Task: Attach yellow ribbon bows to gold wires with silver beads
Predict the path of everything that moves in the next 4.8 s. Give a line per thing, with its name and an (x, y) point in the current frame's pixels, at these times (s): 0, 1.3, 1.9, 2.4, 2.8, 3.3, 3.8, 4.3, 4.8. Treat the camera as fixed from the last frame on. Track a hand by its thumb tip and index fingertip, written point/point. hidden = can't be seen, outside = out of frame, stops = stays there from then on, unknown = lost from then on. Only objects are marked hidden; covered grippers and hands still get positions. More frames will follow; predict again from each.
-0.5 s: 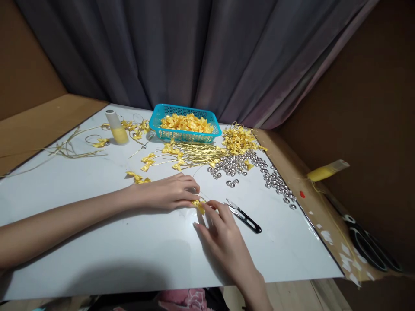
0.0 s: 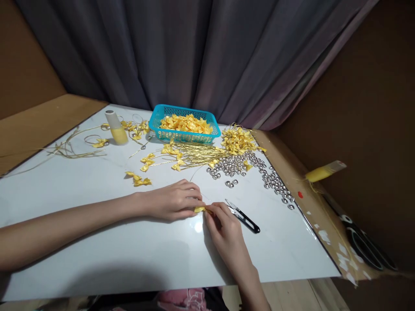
yellow ribbon bow with silver bead and gold wire: (200, 209) (206, 216) (207, 213) (209, 220) (207, 217) (207, 220) (207, 220) (206, 223) (206, 219)
left hand: (196, 215)/(209, 212) (208, 210)/(203, 216) (205, 213)/(205, 218) (209, 212)/(207, 219) (210, 207)/(205, 216) (212, 211)/(205, 222) (209, 209)/(205, 222) (209, 213)/(205, 224) (208, 210)/(206, 220)
right hand: (210, 212)/(202, 211) (208, 222)/(207, 219) (222, 227)/(226, 226) (221, 231)/(230, 237) (221, 215)/(224, 210) (218, 213)/(214, 212) (216, 213)/(210, 212) (213, 215)/(209, 218) (214, 213)/(209, 211)

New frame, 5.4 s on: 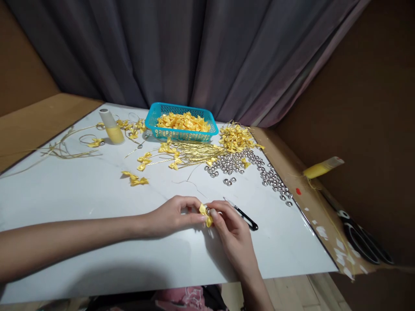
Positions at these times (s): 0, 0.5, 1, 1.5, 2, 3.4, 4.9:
left hand: (207, 218)/(205, 222) (207, 224)/(205, 225) (206, 215)/(206, 217) (206, 208)/(206, 210) (205, 206)/(204, 208) (200, 213)/(209, 203) (203, 217)/(203, 212)
right hand: (213, 210)/(206, 211) (209, 212)/(211, 214) (211, 214)/(208, 209) (215, 212)/(205, 205) (215, 208)/(206, 206) (213, 213)/(213, 206) (217, 214)/(212, 215)

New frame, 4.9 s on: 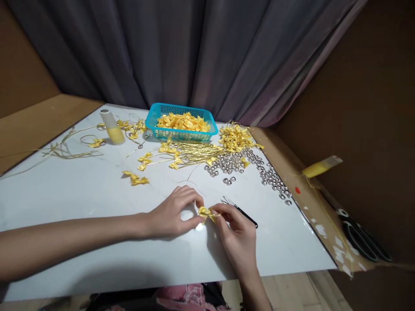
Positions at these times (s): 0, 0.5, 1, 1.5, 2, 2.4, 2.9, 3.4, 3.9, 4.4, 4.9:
yellow ribbon bow with silver bead and gold wire: (206, 213) (204, 216) (201, 226) (196, 237) (196, 239) stops
left hand: (203, 216)/(203, 210) (202, 212)/(201, 211) (200, 226)/(195, 224) (194, 237)/(189, 238) (195, 243)/(189, 238) (194, 237)/(189, 238) (195, 235)/(190, 237) (194, 235)/(190, 239) (192, 240)/(189, 238) (189, 244)/(188, 241) (181, 226)/(196, 230)
right hand: (217, 212)/(212, 213) (214, 213)/(209, 215) (206, 223)/(208, 225) (202, 239)/(203, 240) (202, 239)/(205, 242) (203, 235)/(206, 241) (202, 234)/(205, 239) (203, 236)/(205, 240) (202, 242)/(204, 244) (214, 242)/(205, 245) (218, 248)/(206, 233)

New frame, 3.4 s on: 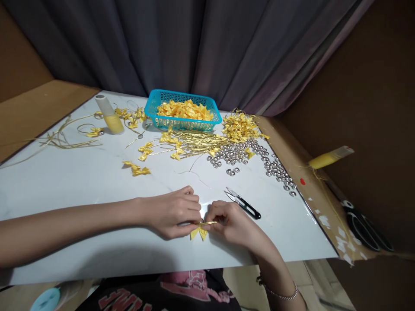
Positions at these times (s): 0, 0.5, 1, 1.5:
left hand: (197, 225)/(193, 229) (195, 230)/(193, 228) (193, 234)/(191, 231) (184, 216)/(199, 220)
right hand: (206, 226)/(209, 230) (205, 231)/(208, 233) (217, 232)/(208, 235) (221, 238)/(209, 223)

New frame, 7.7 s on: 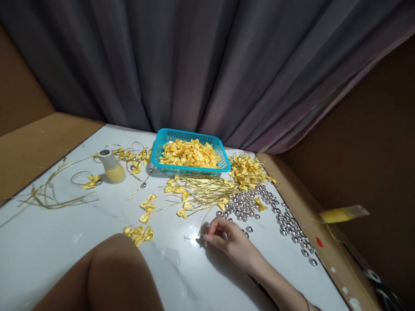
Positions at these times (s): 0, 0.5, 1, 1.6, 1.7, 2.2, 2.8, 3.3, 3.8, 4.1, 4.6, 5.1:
thin piece of yellow thread: (201, 232) (213, 236) (223, 241) (222, 229) (222, 231) (227, 225) (225, 222) (218, 219) (227, 224) (230, 223) (234, 216) (235, 213)
right hand: (203, 235)/(212, 239) (222, 235)/(222, 233) (236, 235)/(225, 222) (224, 237)/(219, 211) (225, 234)/(221, 210) (238, 222)/(229, 212) (243, 214)/(236, 211) (224, 230)/(222, 212) (238, 223)/(232, 225) (244, 219)/(238, 221) (253, 214)/(246, 215) (255, 211)/(249, 213)

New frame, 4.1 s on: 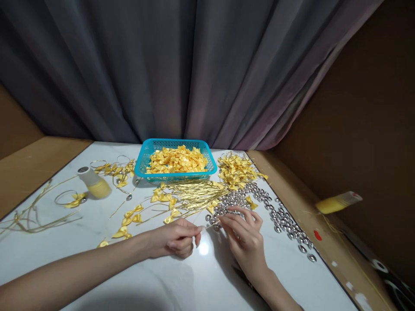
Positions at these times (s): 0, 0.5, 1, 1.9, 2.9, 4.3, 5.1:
thin piece of yellow thread: (211, 225) (215, 218) (217, 215) (201, 230) (214, 219) (210, 229) (226, 228)
left hand: (203, 229)/(195, 248) (202, 223)/(193, 241) (202, 222)/(193, 238) (203, 222)/(195, 239) (201, 225)/(193, 238) (213, 248)/(213, 205) (226, 228)/(223, 233)
right hand: (226, 220)/(219, 223) (234, 214)/(227, 216) (238, 210)/(232, 213) (204, 235)/(204, 235) (227, 213)/(228, 222) (218, 234)/(209, 231) (239, 224)/(228, 231)

